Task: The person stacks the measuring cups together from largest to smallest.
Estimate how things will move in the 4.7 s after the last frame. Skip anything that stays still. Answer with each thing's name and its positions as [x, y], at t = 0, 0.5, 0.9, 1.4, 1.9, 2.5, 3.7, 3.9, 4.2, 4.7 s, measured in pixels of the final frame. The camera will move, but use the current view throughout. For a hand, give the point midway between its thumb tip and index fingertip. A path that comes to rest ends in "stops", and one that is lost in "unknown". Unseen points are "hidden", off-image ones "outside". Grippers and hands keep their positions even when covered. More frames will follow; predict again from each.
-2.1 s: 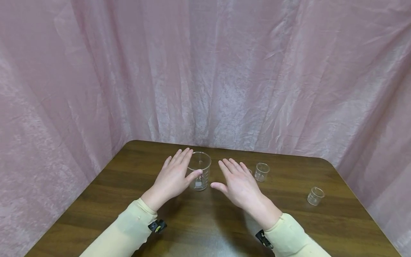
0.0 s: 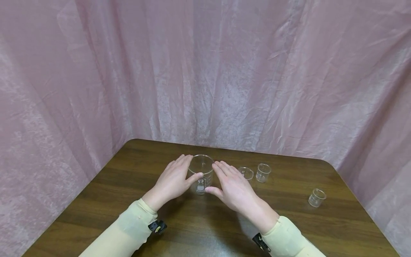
large glass beaker: [202, 174] [203, 176] [206, 179] [209, 183] [212, 187] [215, 190] [219, 195] stops

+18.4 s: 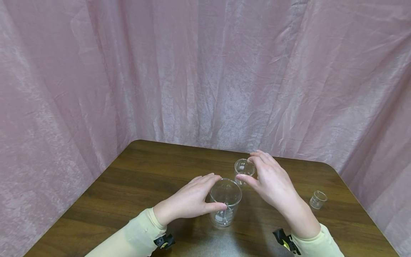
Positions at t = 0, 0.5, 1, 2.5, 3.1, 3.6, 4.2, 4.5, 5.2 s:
medium glass beaker: [243, 171] [244, 172] [242, 173] [228, 185] [226, 189] [225, 191] [225, 193] [224, 194] [223, 198]
right hand: [241, 169] [241, 169] [239, 171] [224, 183] [222, 186] [222, 188] [223, 191] [222, 192] [221, 195]

